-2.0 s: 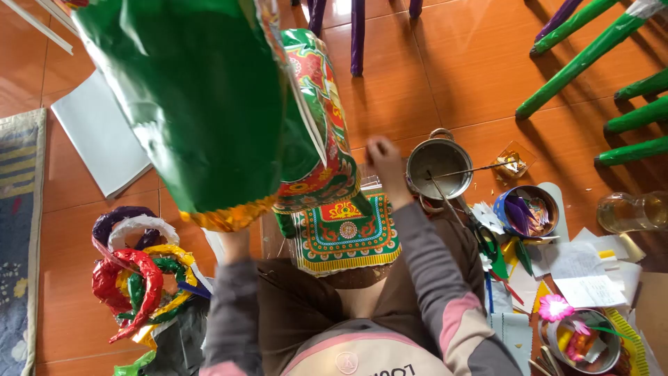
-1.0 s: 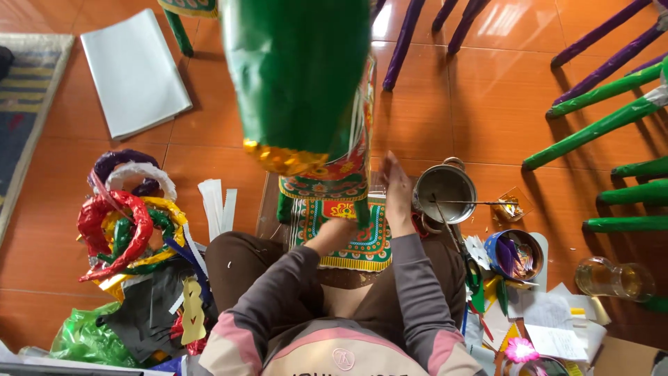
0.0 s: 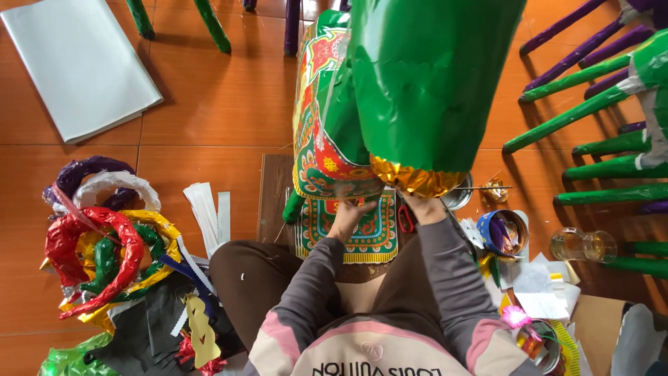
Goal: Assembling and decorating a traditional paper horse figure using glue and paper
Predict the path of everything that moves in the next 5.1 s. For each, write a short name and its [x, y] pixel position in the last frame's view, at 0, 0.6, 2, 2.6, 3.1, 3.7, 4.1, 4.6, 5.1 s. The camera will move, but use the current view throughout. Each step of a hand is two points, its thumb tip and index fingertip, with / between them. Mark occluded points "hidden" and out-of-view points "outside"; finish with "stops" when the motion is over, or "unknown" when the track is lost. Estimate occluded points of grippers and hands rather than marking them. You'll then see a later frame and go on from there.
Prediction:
green paper horse with patterned saddle and gold muzzle: [371, 125] [362, 119] [352, 108] [331, 106] [326, 107] [314, 104] [307, 102] [294, 110] [299, 118]
left hand: [383, 203]/[374, 195] [280, 161]/[281, 158] [357, 240]/[357, 226] [419, 171]/[418, 146] [417, 159]/[414, 134] [377, 98]/[358, 79] [378, 88]/[362, 81] [372, 239]/[367, 224] [349, 191]/[343, 183]
right hand: [400, 174]/[397, 168] [354, 233]/[350, 229] [448, 130]/[450, 136] [380, 182]/[382, 169] [382, 184]/[385, 171] [374, 215]/[379, 186] [369, 218]/[364, 193] [383, 158]/[374, 150] [374, 178]/[377, 158]

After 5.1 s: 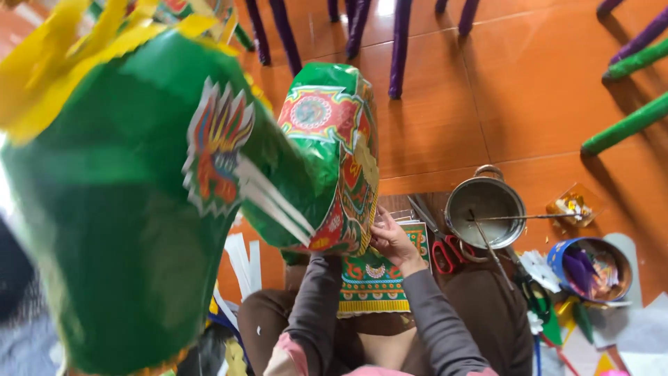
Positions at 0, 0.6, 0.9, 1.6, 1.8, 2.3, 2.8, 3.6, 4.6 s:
green paper horse with patterned saddle and gold muzzle: [271, 183] [282, 180] [287, 179] [346, 167] [338, 164] [337, 163] [252, 282] [247, 315] [264, 286]
long wooden glue brush: [493, 254] [493, 254] [493, 254] [493, 254] [493, 254] [487, 227] [460, 248] [378, 276] [369, 229]
left hand: [335, 251]/[332, 239] [322, 246]/[323, 247] [298, 265]/[294, 265] [316, 257]/[305, 240] [313, 252]/[304, 238] [311, 289]/[295, 269] outside/[134, 277] outside/[159, 309] outside/[175, 268]
right hand: [369, 229]/[374, 203] [368, 245]/[369, 223] [350, 281]/[362, 242] [376, 253]/[386, 245] [377, 262]/[390, 238] [486, 246]/[481, 227] [460, 262]/[464, 250] [444, 323]/[422, 286] [397, 255]/[387, 243]

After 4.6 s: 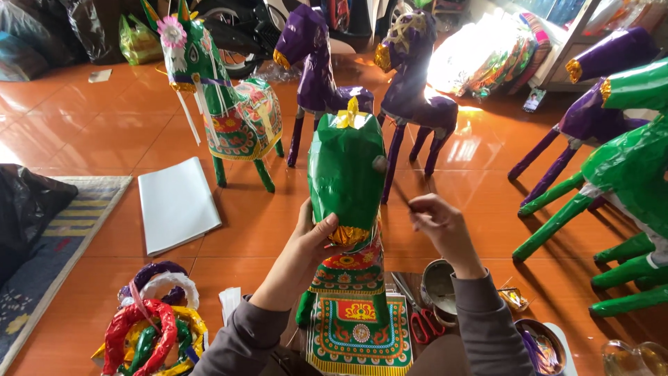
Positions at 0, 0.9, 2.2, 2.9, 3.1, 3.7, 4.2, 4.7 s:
long wooden glue brush: [403, 195] [432, 306] [372, 167] [369, 132] [378, 169] [426, 205] [419, 177] [442, 255]
left hand: [334, 213]/[324, 187] [326, 218]/[318, 190] [324, 211]/[322, 177] [327, 215]/[327, 178] [330, 213]/[327, 177] [329, 213]/[330, 179] [328, 213]/[330, 188] [297, 211]/[337, 208]
right hand: [410, 222]/[407, 211] [434, 324]/[437, 320] [400, 150]/[400, 158] [403, 115]/[405, 131] [431, 143]/[407, 148] [461, 219]/[444, 210] [441, 204]/[432, 197] [471, 263]/[470, 264]

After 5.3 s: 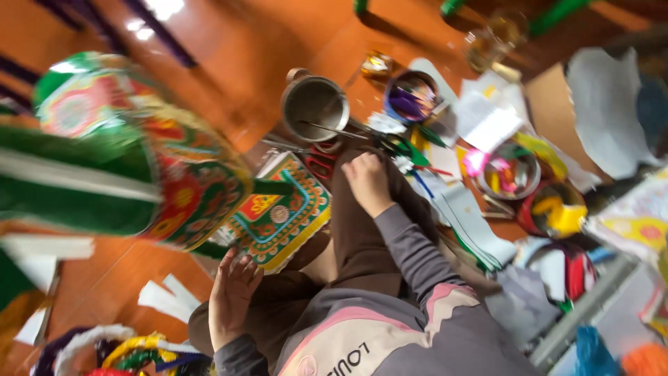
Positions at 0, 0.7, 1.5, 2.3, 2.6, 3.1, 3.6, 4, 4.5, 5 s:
green paper horse with patterned saddle and gold muzzle: [136, 172] [136, 172] [136, 172] [103, 185] [86, 175] [86, 199] [80, 179] [81, 182] [77, 186] [76, 193]
long wooden glue brush: [334, 131] [334, 131] [310, 153] [152, 144] outside outside outside [130, 163] [140, 167] [158, 211]
left hand: [221, 266]/[234, 249] [255, 241]/[264, 232] [218, 283]/[227, 272] outside/[12, 320] outside outside outside outside outside outside
right hand: [347, 165]/[354, 172] [428, 151]/[428, 164] [315, 168]/[308, 169] [190, 202]/[153, 183] outside unknown

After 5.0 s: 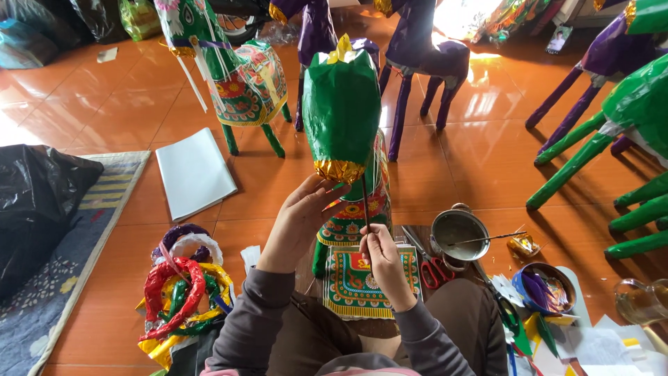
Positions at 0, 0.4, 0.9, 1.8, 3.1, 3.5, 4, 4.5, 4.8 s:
green paper horse with patterned saddle and gold muzzle: [348, 167] [349, 170] [352, 162] [344, 170] [389, 178] [390, 171] [383, 176] [380, 175] [366, 176]
long wooden glue brush: [366, 204] [367, 220] [388, 176] [457, 248] hidden hidden [267, 66] [268, 56] [445, 84]
left hand: [322, 194]/[333, 171] [324, 195]/[333, 174] [329, 193]/[338, 168] [311, 248]/[314, 240] [324, 266]/[318, 255] [323, 265]/[318, 253] [322, 264]/[316, 253] [324, 269]/[312, 245] [330, 264]/[317, 242]
right hand: [371, 235]/[361, 235] [377, 240]/[370, 238] [399, 203]/[395, 199] [465, 256]/[462, 256] [282, 85]/[284, 93] [289, 100]/[293, 104] [279, 118]/[281, 116] [308, 42]/[307, 52] [462, 135]/[460, 117]

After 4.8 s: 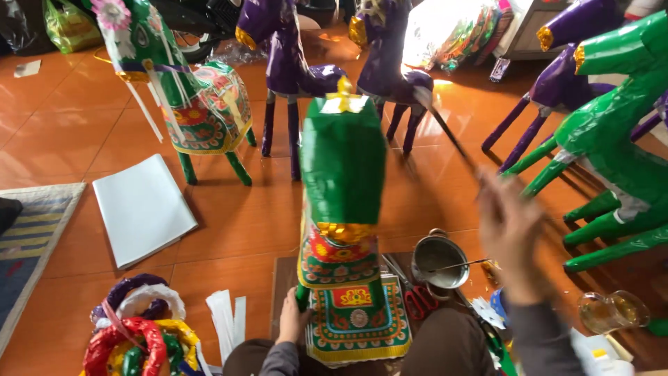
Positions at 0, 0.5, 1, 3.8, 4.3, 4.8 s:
green paper horse with patterned saddle and gold muzzle: [342, 209] [331, 219] [329, 215] [347, 201] stops
long wooden glue brush: [454, 141] [394, 210] [390, 216] hidden [469, 299] [469, 299]
long blue paper strip: hidden hidden hidden outside [331, 348] [400, 289]
left hand: [312, 310]/[296, 286] [314, 302]/[304, 295] [310, 303]/[302, 297] [262, 364]/[271, 353] [326, 358]/[322, 359] [246, 347]/[249, 338]
right hand: [475, 194]/[472, 176] [409, 239]/[401, 226] [405, 244]/[395, 231] [324, 351]/[317, 311] [346, 337]/[345, 335] [536, 247]/[536, 255]

